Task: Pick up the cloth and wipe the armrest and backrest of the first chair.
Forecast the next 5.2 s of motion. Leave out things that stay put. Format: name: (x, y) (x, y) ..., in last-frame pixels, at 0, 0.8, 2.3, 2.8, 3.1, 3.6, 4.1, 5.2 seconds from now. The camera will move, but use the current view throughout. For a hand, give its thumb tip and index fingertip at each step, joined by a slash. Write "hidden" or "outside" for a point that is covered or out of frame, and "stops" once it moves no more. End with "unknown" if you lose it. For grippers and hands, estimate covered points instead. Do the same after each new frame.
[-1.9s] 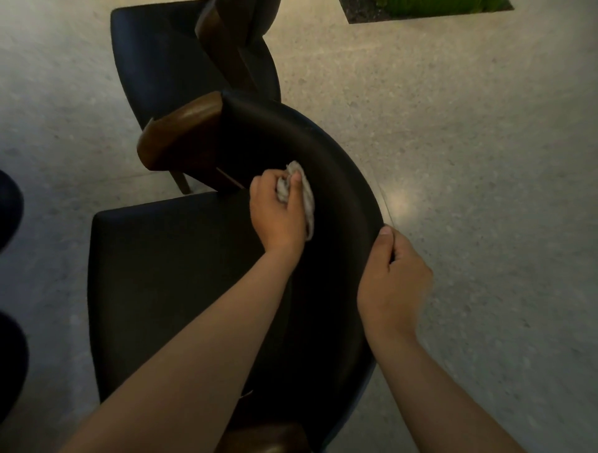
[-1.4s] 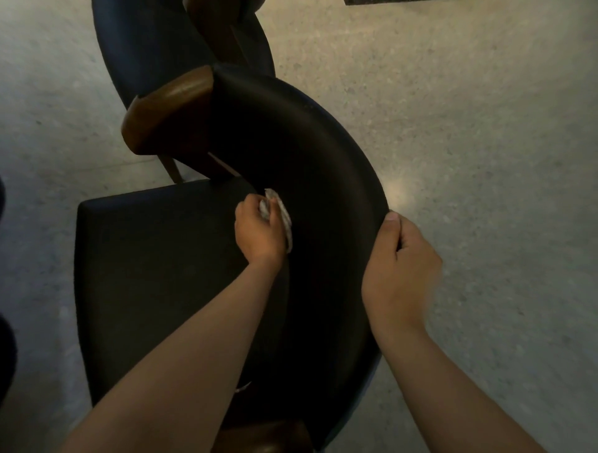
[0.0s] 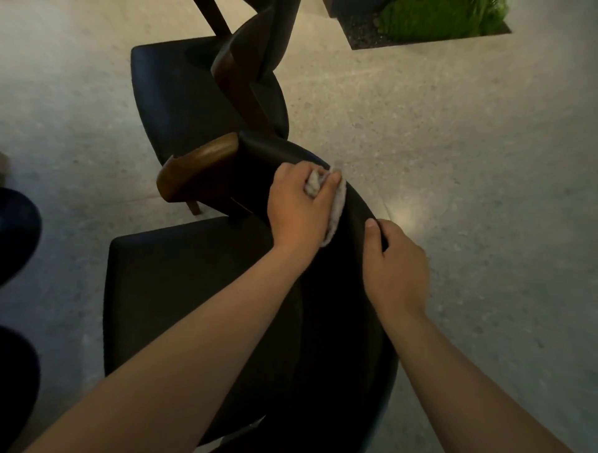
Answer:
crumpled light grey cloth: (328, 199) (319, 175) (292, 227) (294, 237) (284, 247) (284, 251) (284, 214) (304, 162)
left hand: (333, 172)/(329, 178) (321, 150)/(313, 161) (284, 212)/(285, 218) (288, 220)/(288, 224) (278, 235)/(276, 235) (277, 234)/(278, 237) (282, 192)/(283, 197) (307, 145)/(304, 137)
right hand: (374, 218)/(366, 223) (373, 218)/(364, 233) (376, 219)/(364, 237) (374, 220)/(363, 238) (375, 220)/(365, 244) (375, 220)/(365, 237) (375, 220)/(366, 239) (372, 220)/(365, 229)

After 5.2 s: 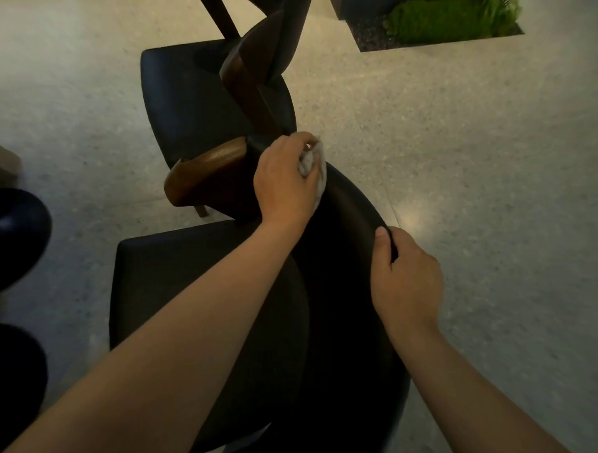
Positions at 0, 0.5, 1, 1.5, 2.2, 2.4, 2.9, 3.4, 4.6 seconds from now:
crumpled light grey cloth: (314, 168) (303, 186) (290, 223) (294, 230) (287, 243) (288, 222) (296, 176) (297, 165) (275, 189)
left hand: (318, 150)/(315, 143) (302, 162)/(296, 163) (281, 200)/(279, 203) (281, 212)/(282, 211) (278, 226)/(277, 220) (279, 207)/(275, 199) (298, 154)/(281, 143) (301, 146)/(283, 134) (264, 169)/(260, 176)
right hand: (384, 228)/(376, 237) (385, 228)/(376, 241) (386, 228)/(377, 248) (386, 229)/(377, 250) (386, 229)/(377, 247) (388, 229)/(381, 247) (382, 220)/(372, 225) (360, 185)/(355, 209) (361, 185)/(356, 210)

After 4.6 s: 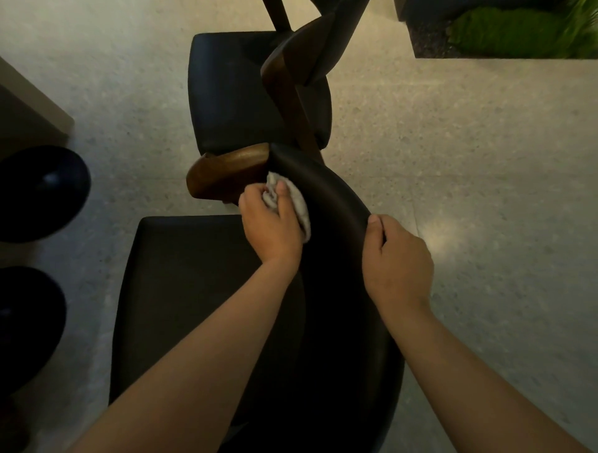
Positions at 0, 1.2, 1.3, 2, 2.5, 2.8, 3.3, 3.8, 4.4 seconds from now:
crumpled light grey cloth: (289, 203) (279, 244) (285, 236) (290, 182) (293, 155) (269, 171) (279, 184) (281, 200) (282, 225)
left hand: (280, 181)/(276, 187) (272, 232)/(271, 230) (277, 222)/(276, 222) (284, 164)/(284, 166) (292, 134)/(284, 140) (265, 157)/(260, 160) (271, 164)/(274, 173) (273, 183)/(273, 183) (274, 209)/(273, 205)

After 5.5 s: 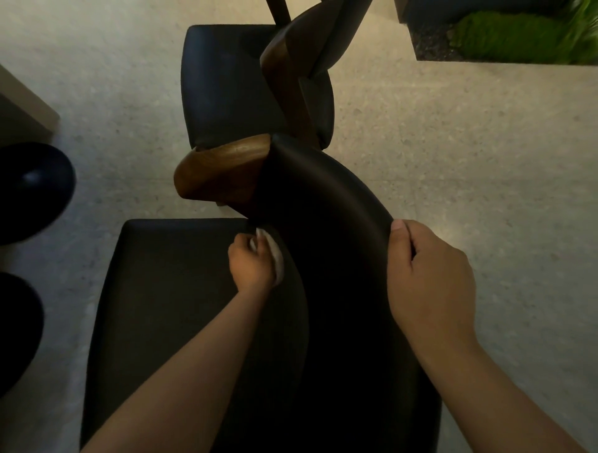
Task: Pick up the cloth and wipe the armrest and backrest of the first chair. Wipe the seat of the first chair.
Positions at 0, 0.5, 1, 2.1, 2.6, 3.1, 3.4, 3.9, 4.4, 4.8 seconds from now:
crumpled light grey cloth: (268, 254) (272, 156) (199, 188) (244, 196) (222, 221) (229, 237) (225, 242) (166, 179) (210, 177) (262, 154)
left hand: (259, 233)/(259, 237) (272, 144)/(263, 143) (185, 168)/(184, 168) (243, 186)/(234, 184) (212, 206)/(205, 203) (198, 225)/(218, 212) (186, 235)/(196, 213) (112, 273)/(120, 264) (127, 261)/(134, 252) (161, 250)/(172, 246)
right hand: (398, 222)/(388, 257) (400, 223)/(388, 254) (362, 188)/(369, 170) (321, 185)/(345, 166) (321, 186)/(345, 168) (225, 266)/(248, 199) (227, 252)/(227, 212) (188, 190)/(165, 158) (235, 178)/(211, 131) (296, 156)/(294, 143)

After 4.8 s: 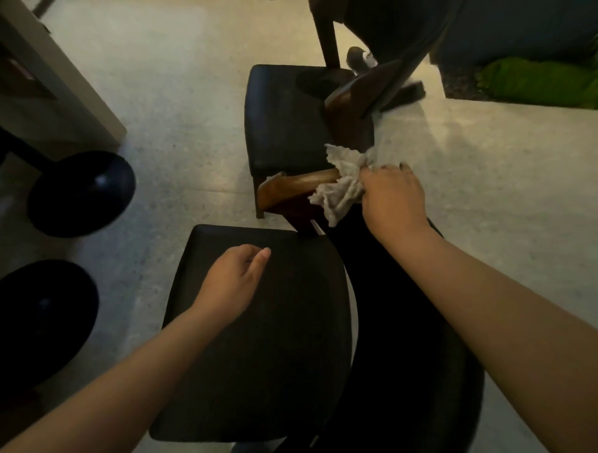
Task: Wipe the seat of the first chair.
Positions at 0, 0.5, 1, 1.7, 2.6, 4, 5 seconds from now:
crumpled light grey cloth: (343, 183) (347, 190) (341, 203) (388, 230) (416, 413) outside (289, 311)
left hand: (268, 249)/(268, 247) (286, 249)/(285, 250) (283, 247)/(282, 261) (312, 257)/(312, 267) (281, 413)/(284, 404) (76, 409)/(82, 410) (214, 303)/(215, 286)
right hand: (371, 187)/(367, 177) (362, 200)/(360, 147) (347, 180)/(357, 162) (403, 218)/(417, 201) (434, 430)/(473, 419) outside (294, 299)/(300, 290)

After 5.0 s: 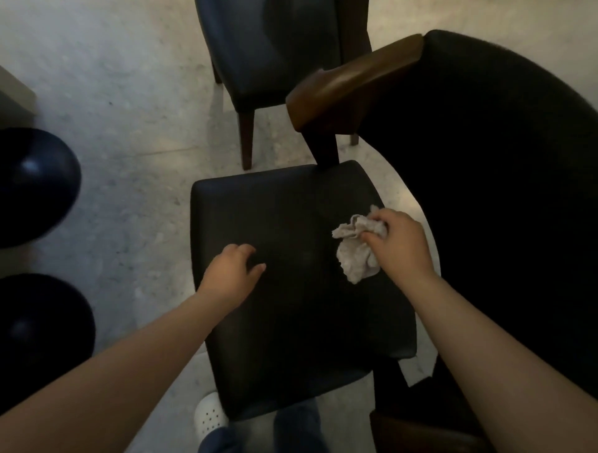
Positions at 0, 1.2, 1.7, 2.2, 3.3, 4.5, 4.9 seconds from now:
crumpled light grey cloth: (360, 246) (352, 179) (338, 188) (346, 168) (330, 169) (299, 184) (296, 163)
left hand: (265, 262)/(254, 244) (274, 269)/(265, 220) (275, 268)/(265, 219) (275, 268)/(265, 219) (273, 268)/(265, 219) (275, 266)/(256, 213) (262, 263)/(237, 210)
right hand: (363, 231)/(366, 220) (353, 188)/(355, 173) (335, 198)/(336, 188) (343, 175)/(346, 166) (332, 174)/(331, 169) (306, 193)/(298, 180) (301, 166)/(295, 154)

